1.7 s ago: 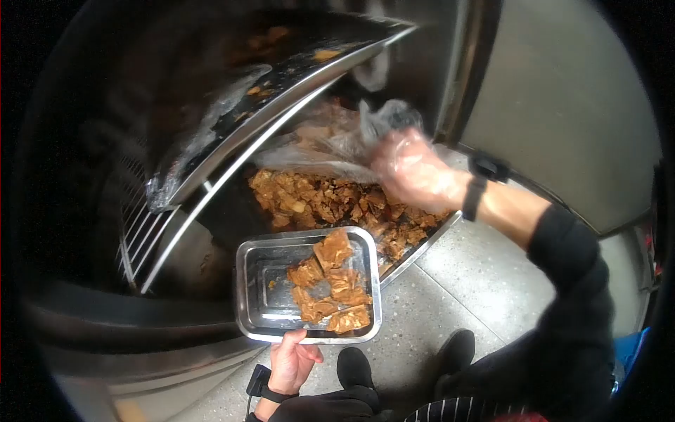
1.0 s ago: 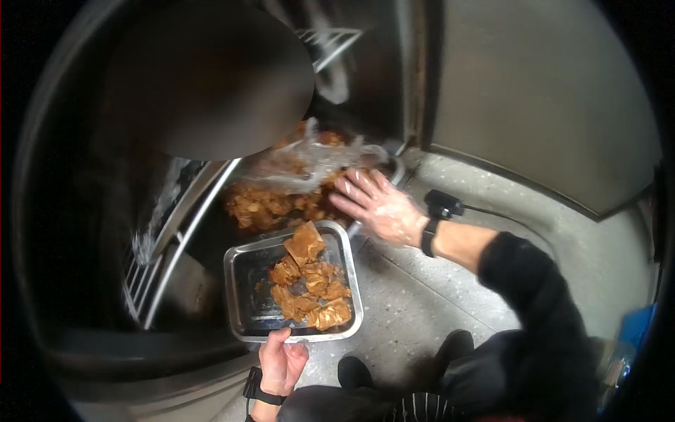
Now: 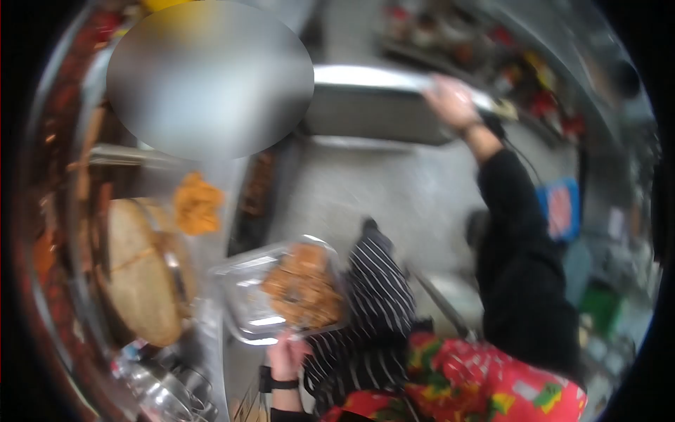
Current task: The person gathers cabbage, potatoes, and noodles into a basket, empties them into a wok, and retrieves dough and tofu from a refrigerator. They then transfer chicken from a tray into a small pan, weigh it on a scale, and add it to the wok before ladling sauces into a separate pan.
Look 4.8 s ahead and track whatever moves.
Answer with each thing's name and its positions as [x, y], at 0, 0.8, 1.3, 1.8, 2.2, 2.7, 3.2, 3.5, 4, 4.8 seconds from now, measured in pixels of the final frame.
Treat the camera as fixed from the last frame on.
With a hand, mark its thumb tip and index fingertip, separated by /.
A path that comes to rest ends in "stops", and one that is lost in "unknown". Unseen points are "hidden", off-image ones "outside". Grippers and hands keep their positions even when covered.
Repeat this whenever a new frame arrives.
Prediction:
small rectangular steel tray: [280, 291] [242, 363] [222, 401] outside outside [156, 407] [154, 406] [154, 406] [152, 407] outside
portion of browned chicken pieces: [304, 287] [268, 377] [226, 416] outside outside [150, 421] outside outside [147, 417] outside
steel refrigerator door: [390, 105] [372, 218] [286, 236] stops
left hand: [284, 333]/[291, 334] [264, 408]/[268, 410] outside/[235, 420] outside outside outside outside outside outside outside
right hand: [428, 96]/[437, 85] [401, 254]/[414, 242] [355, 296]/[372, 289] [222, 227]/[227, 226] [201, 408]/[196, 399] [143, 421]/[141, 419] outside/[138, 418] outside/[136, 417] [149, 405]/[149, 401] outside

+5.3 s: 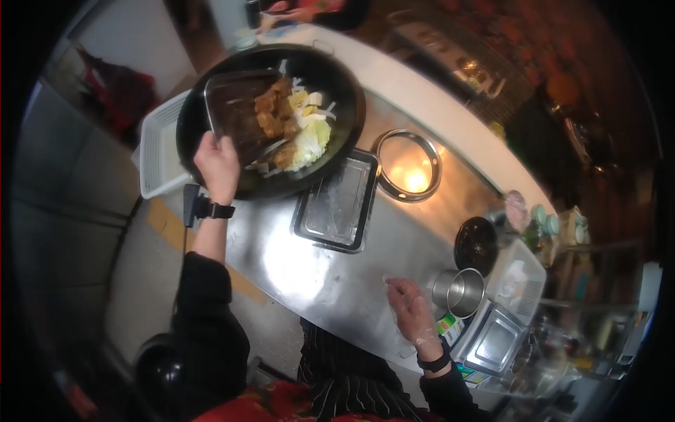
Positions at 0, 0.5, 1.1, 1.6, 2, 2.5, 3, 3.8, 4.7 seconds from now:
small rectangular steel tray: [247, 114] [340, 156] [391, 318] hidden hidden hidden hidden hidden hidden
left hand: [223, 140]/[223, 142] [280, 203]/[275, 210] [363, 346]/[360, 349] [468, 413]/[466, 413] outside [524, 418]/[523, 419] [541, 411]/[539, 412] [556, 399]/[555, 400] [560, 399]/[559, 400]
right hand: [394, 294]/[393, 285] [473, 375]/[479, 369] outside outside outside outside outside outside [544, 420]/[543, 421]

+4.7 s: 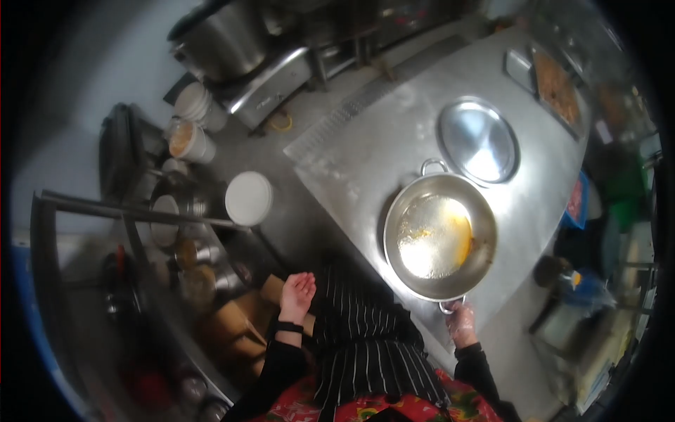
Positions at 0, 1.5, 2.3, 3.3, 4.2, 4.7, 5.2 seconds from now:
round two-handled steel pan: [440, 236] outside outside stops
left hand: [298, 274]/[303, 274] [290, 13]/[293, 15] [286, 13]/[291, 16] [262, 48]/[263, 51] [265, 40]/[266, 42] [260, 58]/[258, 59] [260, 48]/[260, 52]
right hand: [451, 307]/[450, 299] [317, 5]/[327, 9] outside outside outside outside outside

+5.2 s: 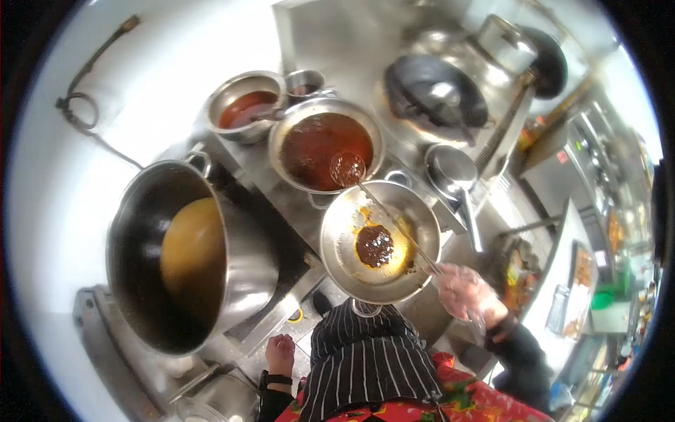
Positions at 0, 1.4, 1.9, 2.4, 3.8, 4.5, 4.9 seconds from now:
thin-handled steel ladle: [382, 210] [403, 239] [346, 138] hidden [356, 132] stops
wooden-handled ladle: [270, 115] [270, 115] [270, 115] [247, 120] [420, 246] [313, 113] [259, 113]
left hand: [285, 341]/[285, 339] [302, 363]/[301, 366] [311, 371]/[311, 373] [325, 385]/[324, 387] [354, 290]/[357, 283] [305, 290]/[297, 286] [296, 348]/[288, 346]
right hand: [444, 281]/[430, 274] [457, 301]/[454, 282] [371, 127]/[373, 133] [242, 119]/[240, 122] [453, 322]/[455, 297] [347, 135]/[347, 144] [265, 104]/[263, 110]

